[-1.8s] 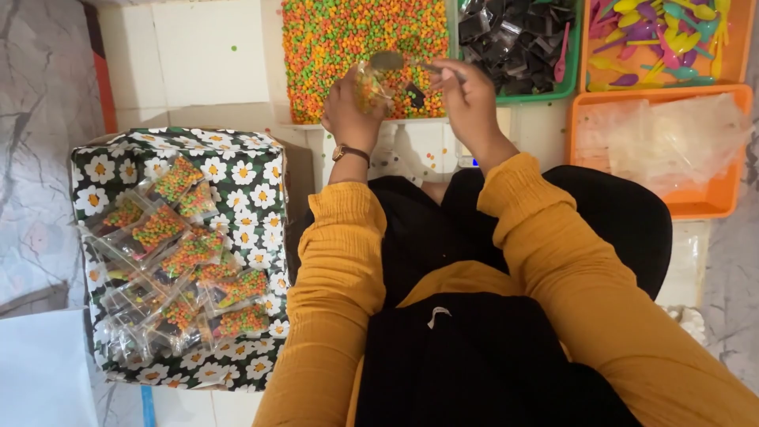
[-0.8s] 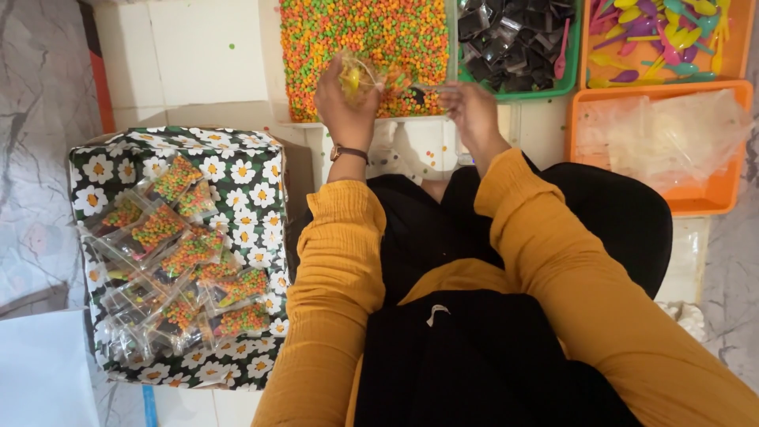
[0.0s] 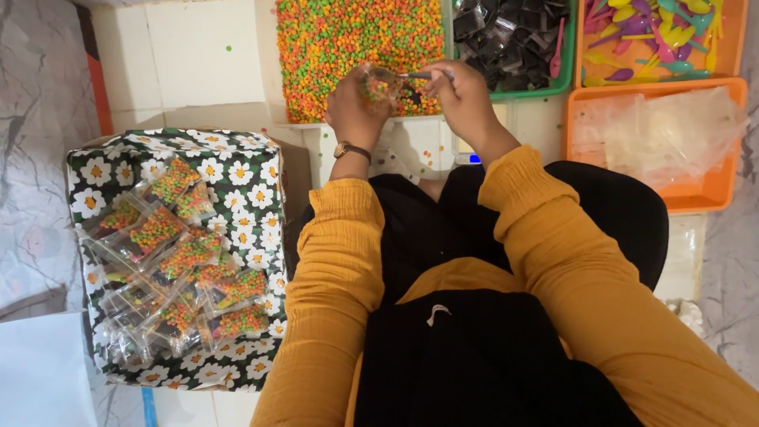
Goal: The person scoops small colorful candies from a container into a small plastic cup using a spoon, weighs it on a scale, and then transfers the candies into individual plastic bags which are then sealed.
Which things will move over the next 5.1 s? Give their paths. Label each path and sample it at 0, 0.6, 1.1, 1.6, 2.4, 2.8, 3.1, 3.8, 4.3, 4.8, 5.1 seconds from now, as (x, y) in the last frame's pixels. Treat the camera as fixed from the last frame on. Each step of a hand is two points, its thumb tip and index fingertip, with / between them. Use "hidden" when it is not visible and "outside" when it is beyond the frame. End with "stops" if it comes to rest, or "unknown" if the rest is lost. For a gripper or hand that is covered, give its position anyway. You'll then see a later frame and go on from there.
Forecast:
metal spoon: (413, 76) (437, 64) (419, 85) (427, 80) (442, 86) (443, 87) (450, 67) (423, 86) (427, 75) (431, 68) (431, 86)
clear zip bag with yellow spoon: (377, 89) (355, 79) (362, 84) (380, 92) (357, 78) (364, 80) (367, 81) (366, 84) (382, 87) (364, 75) (382, 85)
left hand: (390, 99)/(369, 69) (383, 80)/(335, 54) (386, 89)/(343, 59) (392, 106)/(368, 71) (386, 80)/(335, 55) (392, 85)/(350, 53) (390, 85)/(351, 55) (387, 87)/(349, 57) (397, 105)/(366, 64) (388, 81)/(347, 55) (405, 91)/(369, 58)
right hand: (436, 71)/(422, 68) (462, 74)/(455, 65) (451, 86)/(439, 81) (469, 80)/(451, 76) (470, 92)/(458, 88) (479, 93)/(466, 91) (483, 82)/(473, 68) (451, 86)/(440, 84) (467, 73)/(450, 70) (466, 76)/(454, 69) (463, 89)/(477, 64)

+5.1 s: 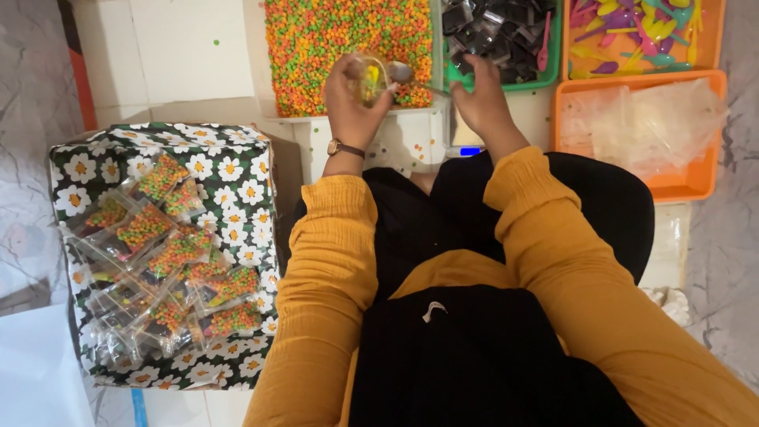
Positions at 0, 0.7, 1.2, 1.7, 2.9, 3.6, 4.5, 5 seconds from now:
clear zip bag with yellow spoon: (370, 81) (448, 111) (487, 101) (480, 108) (466, 123) (412, 131) (428, 131) (442, 160)
small dark sachet: hidden hidden hidden hidden hidden hidden (488, 104) (458, 166)
left hand: (393, 87)/(357, 54) (473, 158)/(426, 76) (406, 138)/(374, 97) (380, 122)/(355, 94) (465, 188)/(433, 98) (436, 142)/(408, 99) (451, 155)/(427, 97) (477, 182)/(448, 128)
right hand: (450, 85)/(463, 59) (465, 101)/(462, 99) (524, 94)/(521, 93) (546, 91)/(564, 97) (468, 142)/(476, 147) (486, 75)/(488, 66) (504, 93)/(505, 86) (466, 159)/(462, 159)

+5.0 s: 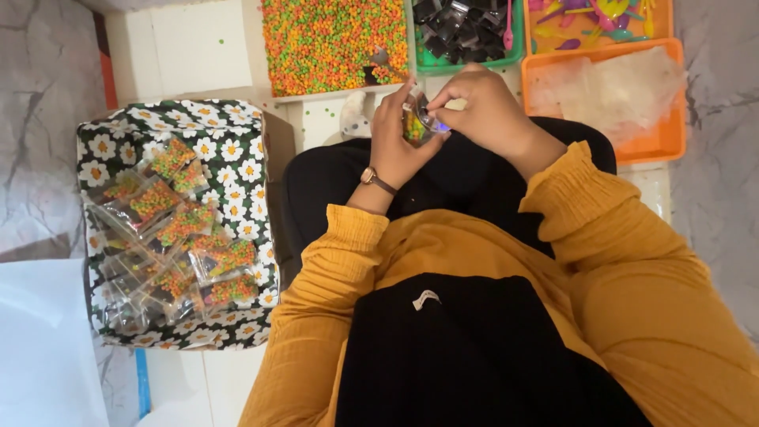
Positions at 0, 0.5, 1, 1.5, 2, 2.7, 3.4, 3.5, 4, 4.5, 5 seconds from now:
clear zip bag with yellow spoon: (417, 121) (423, 145) (451, 160) (456, 167) (450, 157) (447, 188) (450, 179) (449, 182) (451, 183) (452, 174) (432, 178)
small dark sachet: (427, 115) (428, 152) (458, 171) (461, 173) (454, 163) (458, 183) (461, 180) (461, 180) (455, 176) (451, 165) (417, 178)
left hand: (446, 131)/(414, 79) (451, 153)/(427, 104) (475, 176)/(451, 119) (481, 186)/(465, 131) (480, 175)/(449, 132) (450, 169)/(453, 166) (452, 176)/(452, 173) (452, 178)/(451, 178) (434, 166)/(431, 167) (444, 174)/(429, 162) (425, 199)/(418, 165)
right hand: (433, 109)/(429, 108) (441, 150)/(437, 157) (476, 163)/(451, 155) (479, 173)/(462, 177) (466, 176)/(469, 164) (473, 177)/(479, 180) (490, 172)/(494, 176) (491, 168)/(498, 173) (493, 174)/(488, 165) (469, 163)/(489, 173) (436, 214)/(436, 183)

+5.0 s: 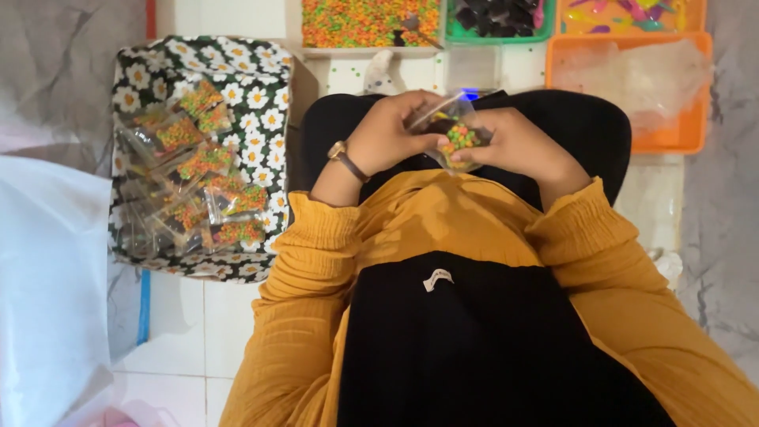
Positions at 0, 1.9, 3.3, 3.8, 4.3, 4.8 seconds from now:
clear zip bag with yellow spoon: (452, 133) (224, 145) hidden hidden hidden (255, 192)
clear zip bag with pink spoon: hidden hidden hidden hidden (695, 81) (610, 54)
left hand: (444, 141)/(442, 108) (252, 161)/(246, 128) (374, 80)/(373, 79) (373, 81)/(372, 80) (374, 82)/(374, 81) (433, 100)/(416, 65)
right hand: (452, 163)/(456, 134) (652, 56)/(643, 49) (656, 106)/(672, 79) (660, 111)/(658, 92) (736, 93)/(734, 85) (640, 88)/(650, 82)

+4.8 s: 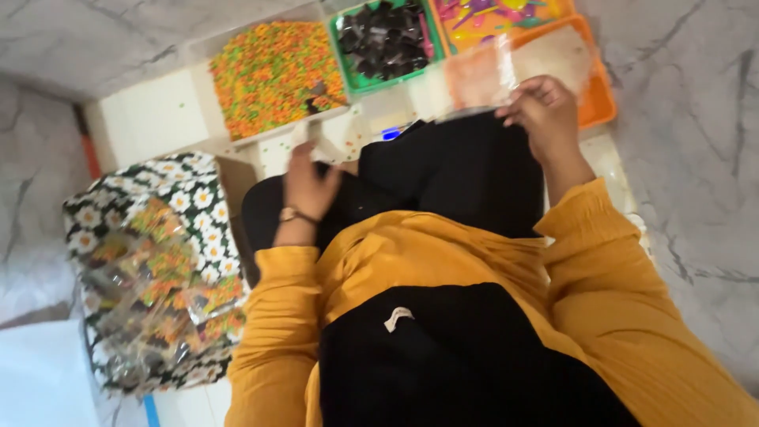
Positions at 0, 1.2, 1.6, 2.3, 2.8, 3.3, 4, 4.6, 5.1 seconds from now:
clear zip bag with pink spoon: (477, 81) (384, 200) (361, 174) (380, 204) (336, 198) (365, 185) (366, 167) (310, 134) (326, 131)
left hand: (341, 166)/(316, 140) (400, 212)/(385, 171) (401, 217)/(371, 199) (398, 227)/(378, 170) (398, 211)/(355, 161) (319, 193)/(331, 211) (380, 187)/(361, 145) (323, 141)/(297, 124) (339, 143)/(316, 122)
right hand: (515, 102)/(520, 95) (382, 217)/(376, 206) (384, 195)/(384, 194) (389, 201)/(392, 207) (370, 202)/(371, 195) (394, 169)/(392, 176) (380, 182)/(372, 159) (503, 36)/(521, 11) (501, 41)/(504, 33)

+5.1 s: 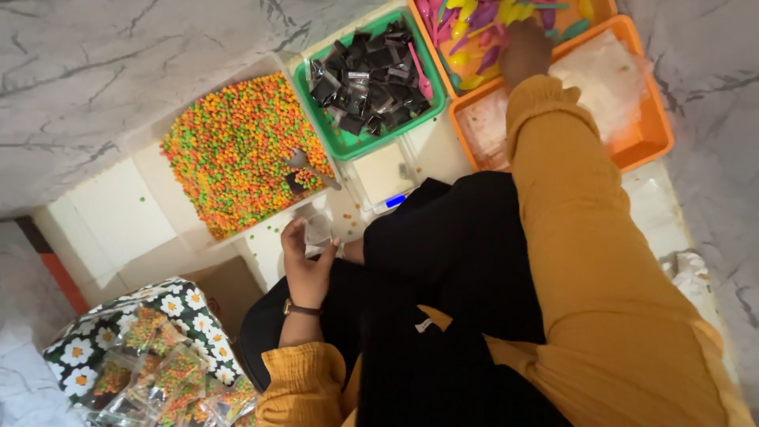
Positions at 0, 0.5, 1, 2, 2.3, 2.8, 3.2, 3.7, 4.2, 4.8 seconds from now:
metal spoon: (313, 170) (313, 170) (313, 170) (297, 159) (285, 121) (293, 165) (297, 155) (290, 173) (293, 140) (330, 177)
clear zip bag with pink spoon: (317, 229) (321, 241) (333, 243) (213, 218) (234, 203) (234, 199) (252, 189) (281, 183) (234, 195) (241, 194)
small pink plastic spoon: hidden (470, 49) (343, 251) (209, 216) (230, 208) (229, 206) (245, 202) (276, 197) (234, 198) (244, 203)
left hand: (335, 240)/(302, 220) (343, 246)/(296, 221) (349, 254)/(313, 233) (239, 213)/(177, 216) (263, 196)/(197, 197) (260, 192)/(193, 195) (272, 190)/(228, 184) (301, 193)/(258, 173) (256, 192)/(211, 194) (264, 190)/(217, 190)
right hand: (511, 49)/(514, 37) (489, 46)/(486, 33) (350, 244)/(339, 244) (306, 150)/(311, 143) (317, 122)/(307, 113) (313, 152)/(307, 149) (334, 139)/(323, 137) (321, 150)/(312, 152) (332, 152)/(307, 142) (355, 159)/(347, 158)

